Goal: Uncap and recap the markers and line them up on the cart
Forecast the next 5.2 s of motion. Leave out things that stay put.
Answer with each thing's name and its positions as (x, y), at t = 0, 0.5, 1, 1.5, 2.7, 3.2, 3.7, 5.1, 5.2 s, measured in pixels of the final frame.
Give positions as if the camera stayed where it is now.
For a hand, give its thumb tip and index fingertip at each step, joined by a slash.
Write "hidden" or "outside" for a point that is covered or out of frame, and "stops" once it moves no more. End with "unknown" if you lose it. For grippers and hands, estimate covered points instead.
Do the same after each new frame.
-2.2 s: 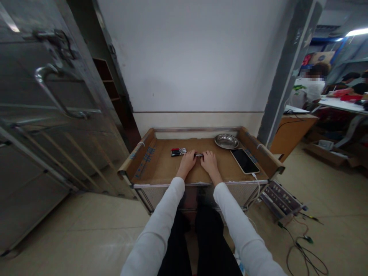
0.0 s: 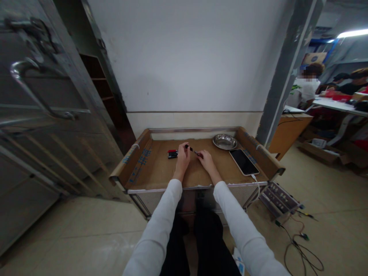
black-capped marker: (174, 157) (174, 157) (174, 157) (174, 157) hidden (178, 155) (192, 154) stops
left hand: (189, 148)/(188, 144) (187, 148)/(188, 145) (188, 154)/(193, 152) (194, 156)/(195, 155) (181, 157)/(179, 155) (185, 154)/(184, 154) (195, 155)/(193, 152) (191, 152)/(192, 149) (191, 152)/(192, 148)

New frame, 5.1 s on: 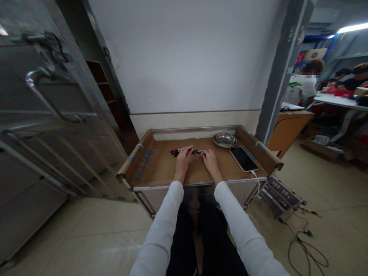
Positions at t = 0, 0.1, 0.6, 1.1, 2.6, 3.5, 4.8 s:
black-capped marker: (177, 155) (177, 155) (177, 155) (177, 155) (177, 155) (177, 155) (196, 153)
left hand: (192, 150)/(193, 147) (192, 150)/(193, 147) (187, 148)/(188, 145) (196, 156)/(198, 155) (194, 156)/(196, 155) (191, 154)/(190, 154) (194, 152)/(196, 149)
right hand: (203, 154)/(201, 155) (203, 154)/(201, 155) (203, 154)/(202, 155) (207, 150)/(205, 151) (202, 155)/(199, 156) (204, 155)/(202, 154) (204, 154)/(204, 146)

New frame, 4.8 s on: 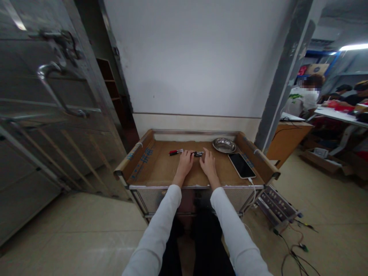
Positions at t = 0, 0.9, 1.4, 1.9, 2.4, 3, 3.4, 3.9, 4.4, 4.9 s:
left hand: (193, 155)/(195, 152) (186, 151)/(185, 150) (186, 151)/(185, 151) (187, 152)/(186, 153) (188, 153)/(187, 153) (191, 158)/(191, 158) (194, 160)/(195, 159) (192, 158)/(195, 157) (194, 160)/(194, 160) (189, 156)/(190, 156)
right hand: (203, 158)/(204, 149) (199, 160)/(197, 159) (201, 158)/(199, 157) (197, 160)/(195, 159) (197, 160)/(194, 159) (199, 159)/(196, 158) (200, 160)/(196, 156) (201, 160)/(198, 159) (204, 160)/(201, 160) (204, 160)/(201, 158)

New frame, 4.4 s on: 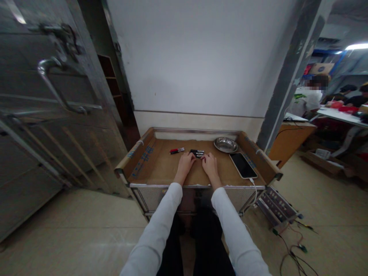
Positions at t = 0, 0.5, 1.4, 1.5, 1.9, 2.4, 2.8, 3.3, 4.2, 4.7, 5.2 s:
black-capped marker: (177, 152) (177, 152) (179, 152) (179, 152) (196, 154) (194, 154) (193, 155) (194, 155) (195, 158) stops
left hand: (195, 159)/(195, 158) (190, 155)/(190, 155) (180, 156)/(178, 153) (179, 156)/(179, 154) (196, 157)/(199, 150) (187, 152)/(187, 147) (187, 151)/(187, 148) (187, 153)/(188, 150) (190, 161)/(194, 158) (196, 162)/(197, 161) (192, 160)/(191, 156)
right hand: (204, 159)/(202, 159) (205, 159)/(202, 157) (200, 161)/(196, 157) (201, 159)/(198, 155) (201, 159)/(200, 156) (199, 159)/(197, 158) (198, 159)/(197, 158) (196, 162)/(194, 161) (198, 162)/(194, 161) (203, 159)/(198, 156) (202, 159)/(198, 158)

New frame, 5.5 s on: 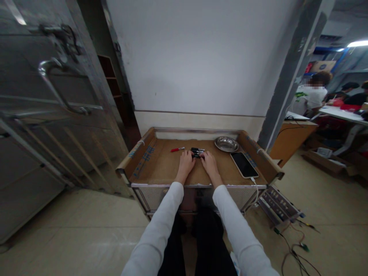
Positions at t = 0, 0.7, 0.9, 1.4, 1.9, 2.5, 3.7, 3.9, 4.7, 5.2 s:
red-capped marker: (178, 150) (178, 150) (178, 150) (177, 148) (197, 152) (197, 154) (197, 158) stops
left hand: (193, 158)/(193, 155) (186, 156)/(186, 150) (182, 156)/(180, 148) (182, 154)/(180, 149) (190, 151)/(193, 151) (195, 152)/(194, 146) (192, 158)/(194, 158) (194, 159)/(196, 159) (183, 155)/(185, 153) (184, 154)/(185, 152)
right hand: (202, 158)/(200, 156) (206, 157)/(205, 152) (206, 158)/(203, 157) (205, 159)/(202, 158) (203, 157)/(203, 146) (200, 159)/(197, 157) (199, 160)/(199, 159) (200, 159)/(198, 159) (209, 158)/(207, 155) (208, 157)/(208, 156)

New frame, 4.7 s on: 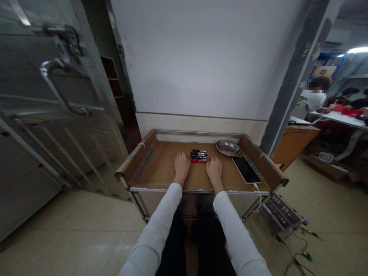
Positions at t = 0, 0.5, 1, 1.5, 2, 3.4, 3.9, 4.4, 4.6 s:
red-capped marker: (198, 161) (198, 161) (198, 161) (198, 161) (200, 161) (198, 154) (199, 158) (199, 155) (197, 153)
left hand: (184, 158)/(186, 157) (185, 157)/(186, 155) (185, 157)/(185, 155) (186, 158)/(188, 156) (195, 166)/(199, 165) (197, 157)/(197, 154) (200, 163)/(200, 161) (198, 158)/(198, 156) (194, 154)/(195, 153)
right hand: (210, 162)/(209, 159) (210, 161)/(209, 160) (210, 161)/(210, 160) (209, 161)/(208, 158) (205, 163)/(204, 161) (201, 158)/(197, 156) (207, 154)/(205, 153) (204, 157)/(200, 152) (200, 161)/(197, 148)

